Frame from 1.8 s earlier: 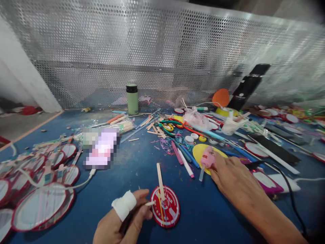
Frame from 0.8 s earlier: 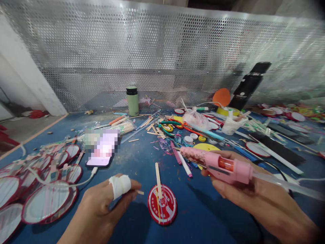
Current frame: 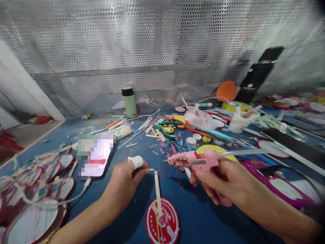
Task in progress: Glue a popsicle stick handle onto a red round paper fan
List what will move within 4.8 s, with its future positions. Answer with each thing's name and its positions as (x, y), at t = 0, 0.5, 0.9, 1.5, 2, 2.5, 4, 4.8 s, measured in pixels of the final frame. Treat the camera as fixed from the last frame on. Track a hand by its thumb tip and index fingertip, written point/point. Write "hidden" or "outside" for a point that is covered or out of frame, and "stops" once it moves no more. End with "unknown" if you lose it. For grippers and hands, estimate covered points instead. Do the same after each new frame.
pink hot glue gun: (202, 161) (196, 167) stops
tiny wooden stick: (151, 170) (147, 176) (147, 178) stops
left hand: (147, 168)/(147, 173) (142, 175)/(141, 181) (140, 176)/(142, 181) (141, 177)/(143, 182) stops
right hand: (195, 169)/(194, 180) (186, 173)/(191, 188) (183, 174)/(190, 191) (184, 175)/(193, 190) (182, 175)/(194, 191) (183, 175)/(194, 191) (185, 177)/(196, 193) (185, 177)/(196, 192)

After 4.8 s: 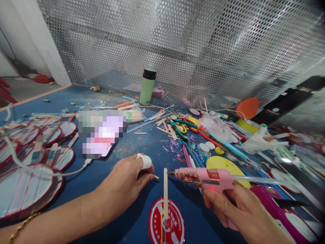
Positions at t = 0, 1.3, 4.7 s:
pink hot glue gun: (214, 179) (258, 189) hidden
tiny wooden stick: (156, 177) (166, 171) (166, 173)
left hand: (150, 174)/(150, 179) (162, 168)/(164, 172) (155, 170)/(163, 172)
right hand: (203, 187)/(206, 204) (247, 190)/(235, 208) unknown

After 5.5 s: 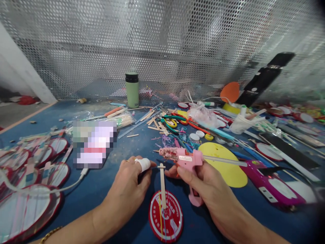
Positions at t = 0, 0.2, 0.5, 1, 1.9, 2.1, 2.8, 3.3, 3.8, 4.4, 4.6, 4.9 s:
pink hot glue gun: (187, 159) (186, 158) (184, 157) (184, 157) (184, 158) (184, 158) (184, 157) (204, 155) (320, 176) (230, 164) (222, 160) (235, 166)
left hand: (148, 170)/(158, 168) (148, 171)/(158, 168) (148, 171)/(158, 171) (148, 170)/(157, 172) (148, 171)/(156, 172) (148, 171)/(157, 171) (148, 171)/(158, 170) (147, 168)/(154, 162) stops
right hand: (174, 164)/(171, 168) (174, 163)/(170, 169) (173, 163)/(169, 169) (173, 162)/(168, 166) (172, 163)/(168, 168) (172, 163)/(168, 170) (174, 162)/(168, 168) (193, 161)/(185, 166) (324, 197)/(299, 164) (241, 172)/(245, 142) (233, 166)/(233, 141) (221, 171)/(207, 154)

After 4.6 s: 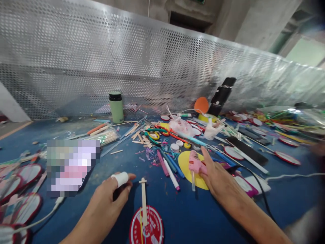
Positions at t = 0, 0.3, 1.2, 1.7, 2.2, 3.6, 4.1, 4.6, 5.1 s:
red round fan with popsicle stick handle: (147, 228) (147, 228) (147, 228) (156, 232) (153, 226) (130, 185) (139, 198) (148, 208) (147, 206)
tiny wooden stick: (143, 181) (143, 181) (143, 181) (158, 182) (155, 178) (148, 153) (151, 159) (160, 172) (161, 174)
left hand: (129, 183)/(135, 177) (129, 185)/(135, 175) (129, 189)/(135, 176) (142, 223)/(157, 191) (151, 240)/(155, 189) (121, 175)/(135, 161) (136, 202)/(142, 168) (136, 214)/(152, 193) (139, 214)/(153, 197)
right hand: (205, 169)/(202, 147) (189, 175)/(179, 161) (165, 162)/(159, 151) (167, 169)/(163, 154) (166, 167)/(164, 154) (162, 178)/(159, 175) (163, 163)/(161, 161) (161, 165)/(159, 160) (160, 170)/(159, 162)

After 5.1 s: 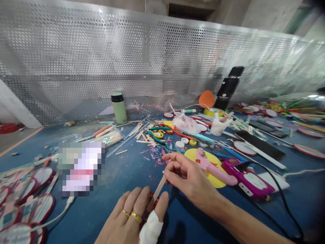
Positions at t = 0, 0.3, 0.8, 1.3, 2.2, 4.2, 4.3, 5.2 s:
left hand: (145, 214)/(158, 197) (148, 213)/(161, 195) (149, 205)/(158, 192) (151, 204)/(156, 188) (146, 216)/(158, 198) unknown

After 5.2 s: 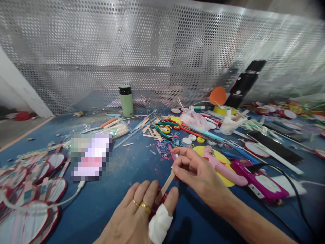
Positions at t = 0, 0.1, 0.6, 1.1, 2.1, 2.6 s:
red round fan with popsicle stick handle: (158, 200) (158, 200) (159, 217) outside outside (157, 223)
tiny wooden stick: (174, 168) (173, 168) (171, 172) (163, 186) (157, 194) (156, 193)
left hand: (156, 211)/(170, 191) (158, 211)/(171, 191) (150, 186)/(152, 178) (163, 201)/(166, 220) (160, 206)/(155, 183) (162, 211)/(157, 184)
right hand: (172, 165)/(172, 153) (172, 165)/(172, 153) (168, 169)/(167, 155) (160, 187)/(156, 167) (155, 184)/(150, 172) (153, 193)/(150, 173)

